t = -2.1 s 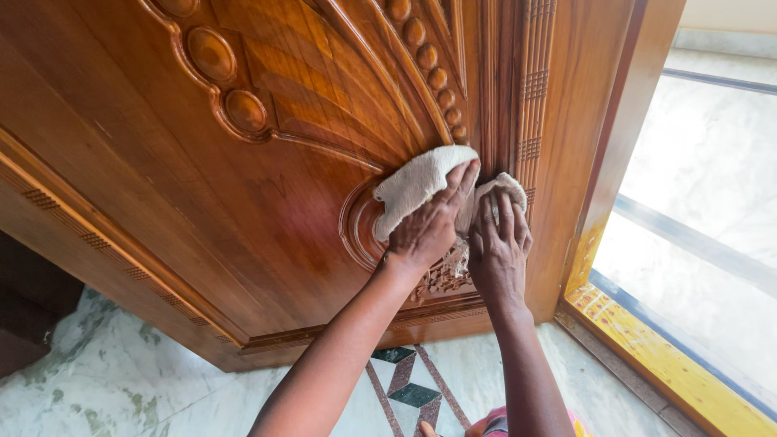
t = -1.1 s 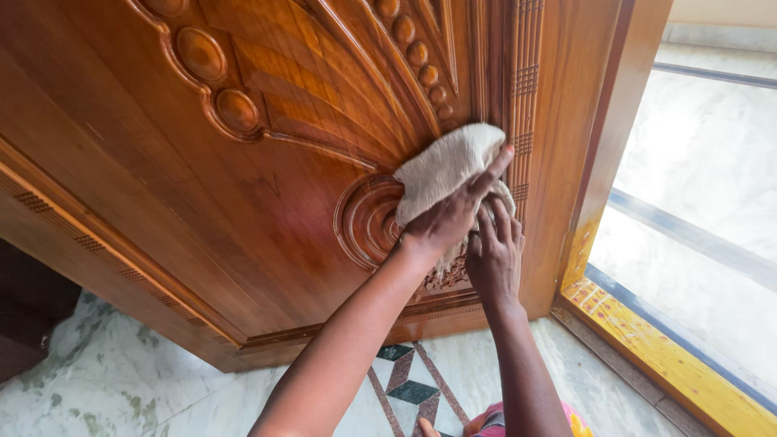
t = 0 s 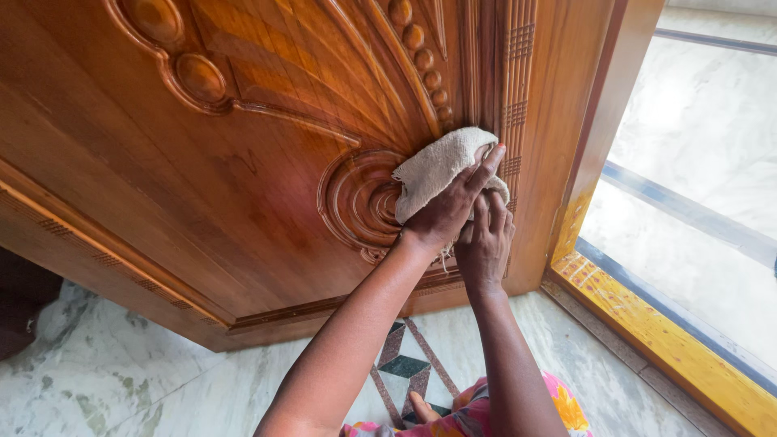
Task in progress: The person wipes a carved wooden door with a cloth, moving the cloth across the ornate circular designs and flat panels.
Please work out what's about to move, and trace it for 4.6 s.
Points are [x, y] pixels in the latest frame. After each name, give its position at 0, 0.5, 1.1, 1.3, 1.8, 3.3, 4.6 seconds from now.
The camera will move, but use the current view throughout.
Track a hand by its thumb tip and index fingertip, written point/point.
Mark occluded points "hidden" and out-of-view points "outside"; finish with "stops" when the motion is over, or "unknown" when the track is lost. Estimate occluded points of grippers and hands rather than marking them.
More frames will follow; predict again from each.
beige cleaning cloth: [450, 174] [448, 211] [433, 148] [426, 151] [394, 170] [308, 147] [250, 137]
left hand: [474, 183]/[500, 151] [475, 218]/[501, 195] [461, 157]/[482, 120] [453, 160]/[466, 119] [409, 180]/[418, 144] [309, 167]/[312, 117] [263, 166]/[255, 116]
right hand: [472, 222]/[479, 192] [463, 235]/[491, 199] [443, 226]/[458, 185] [442, 227]/[456, 188] [431, 231]/[437, 191] [363, 185]/[346, 133] [316, 168]/[273, 108]

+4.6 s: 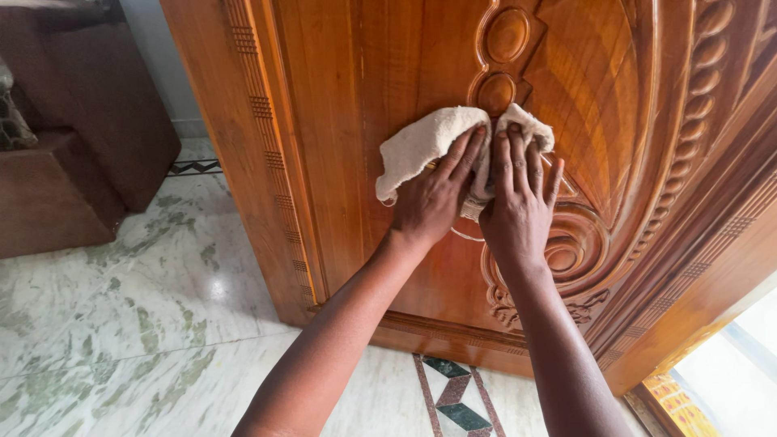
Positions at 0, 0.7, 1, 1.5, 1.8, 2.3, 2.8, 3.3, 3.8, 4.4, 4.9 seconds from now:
beige cleaning cloth: [459, 148] [518, 214] [505, 228] [479, 261] [473, 282] [493, 301] [515, 242] [544, 247] [540, 271] [525, 281] [528, 269]
left hand: [453, 177]/[476, 133] [517, 239]/[550, 210] [502, 253]/[525, 223] [484, 282]/[494, 250] [482, 308]/[490, 276] [496, 322]/[503, 288] [521, 263]/[542, 228] [557, 275]/[587, 236] [545, 294]/[580, 268] [527, 300]/[558, 280] [522, 285]/[550, 249]
right hand: [503, 196]/[505, 133] [551, 260]/[570, 205] [538, 266]/[544, 215] [512, 287]/[504, 245] [515, 311]/[499, 267] [536, 320]/[525, 279] [561, 276]/[549, 234] [583, 293]/[583, 250] [571, 320]/[576, 276] [558, 322]/[557, 282] [579, 307]/[583, 280]

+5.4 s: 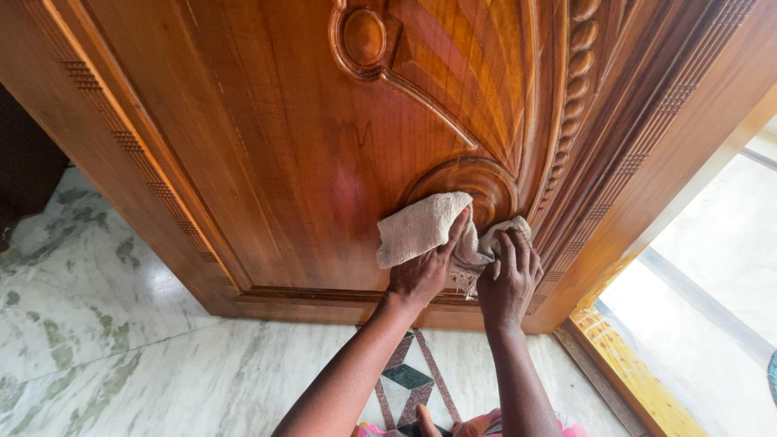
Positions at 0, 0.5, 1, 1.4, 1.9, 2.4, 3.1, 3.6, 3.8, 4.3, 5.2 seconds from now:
beige cleaning cloth: [444, 229] [428, 260] [462, 265] [447, 265] [437, 267] [434, 268] [442, 273] [435, 276] [417, 277] [402, 273] [404, 292]
left hand: [442, 244]/[464, 211] [437, 279]/[445, 245] [463, 297]/[481, 260] [453, 293]/[463, 254] [433, 286]/[433, 253] [435, 299]/[440, 263] [449, 307]/[454, 267] [439, 304]/[446, 270] [426, 303]/[430, 268] [409, 298]/[414, 257] [410, 317]/[414, 277]
right hand: [497, 264]/[500, 233] [473, 282]/[470, 252] [497, 267]/[496, 250] [479, 267]/[476, 241] [479, 262]/[473, 239] [469, 266]/[466, 239] [469, 271]/[463, 253] [459, 269]/[458, 256] [450, 281]/[441, 256] [438, 281]/[420, 257] [427, 285]/[423, 272]

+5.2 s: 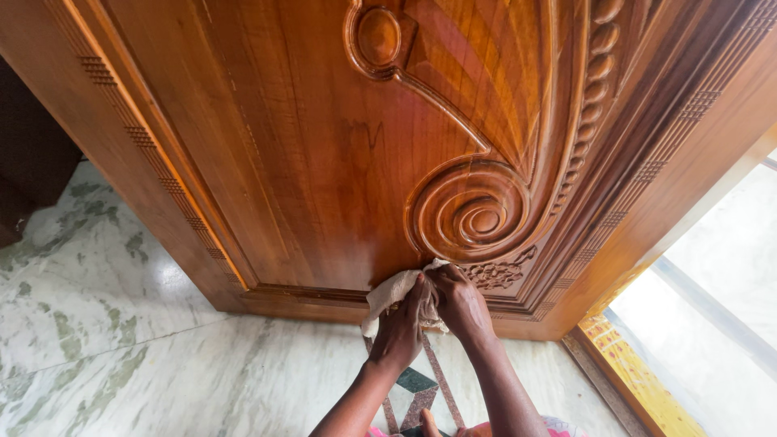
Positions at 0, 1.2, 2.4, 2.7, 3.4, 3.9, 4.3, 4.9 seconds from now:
beige cleaning cloth: [407, 290] [405, 289] [416, 284] [408, 284] [408, 287] [443, 283] [446, 277] [424, 289]
left hand: [412, 316]/[417, 276] [410, 315]/[411, 275] [405, 309]/[406, 269] [402, 307]/[400, 271] [403, 310]/[404, 274] stops
right hand: [431, 284]/[427, 271] [445, 288]/[438, 266] [446, 284]/[456, 261] [437, 290]/[444, 263] [433, 292]/[440, 265] [503, 264]/[514, 250] [510, 259]/[525, 238] [461, 287]/[482, 258]

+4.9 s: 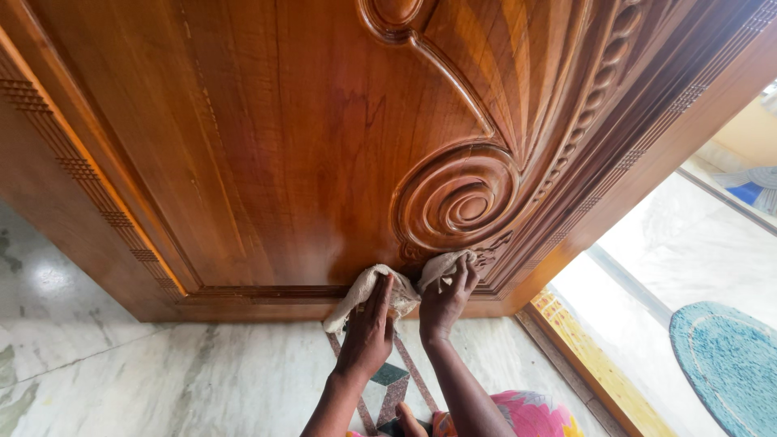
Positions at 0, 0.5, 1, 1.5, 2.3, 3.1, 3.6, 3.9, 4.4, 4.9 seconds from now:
beige cleaning cloth: [401, 288] [392, 291] [424, 291] [440, 280] [410, 295] [376, 284] [371, 267] [361, 256] [351, 272] [372, 295]
left hand: [390, 319]/[387, 275] [393, 322]/[395, 280] [400, 325]/[404, 283] [400, 326]/[404, 284] [382, 326]/[396, 283] [377, 312]/[378, 272] [366, 299]/[358, 256] [355, 293]/[342, 252] [350, 303]/[341, 265] [378, 326]/[366, 288]
right hand: [438, 282]/[460, 252] [434, 287]/[444, 264] [482, 271]/[506, 260] [489, 259]/[520, 231] [442, 284]/[473, 270] [400, 289]/[415, 263] [398, 278]/[405, 239] [384, 266]/[390, 227] [376, 290]/[357, 255] [396, 304]/[375, 276]

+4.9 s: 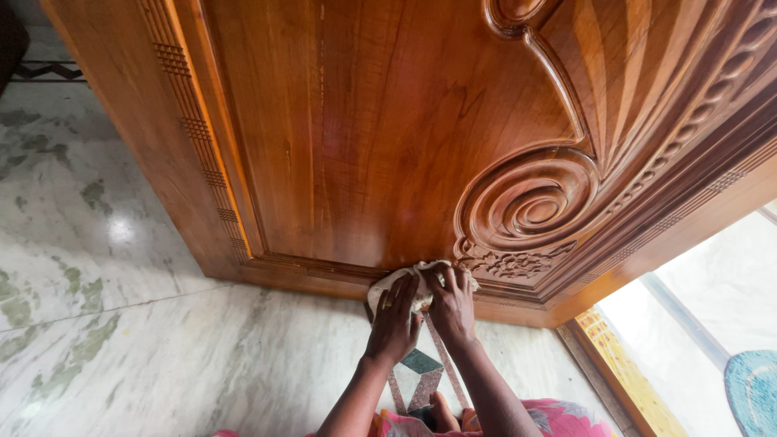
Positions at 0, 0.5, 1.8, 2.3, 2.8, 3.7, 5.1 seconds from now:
beige cleaning cloth: [418, 285] [454, 303] [380, 292] [347, 284] [358, 283] [326, 290] [352, 294]
left hand: [419, 316]/[413, 277] [437, 335]/[448, 294] [380, 304]/[390, 277] [341, 291]/[330, 263] [383, 299]/[379, 270] [321, 289]/[314, 263] [357, 294]/[342, 267]
right hand: [440, 297]/[424, 268] [499, 289]/[513, 279] [411, 302]/[417, 275] [397, 318]/[378, 274] [392, 309]/[394, 270] [391, 315]/[375, 274] [401, 317]/[381, 276]

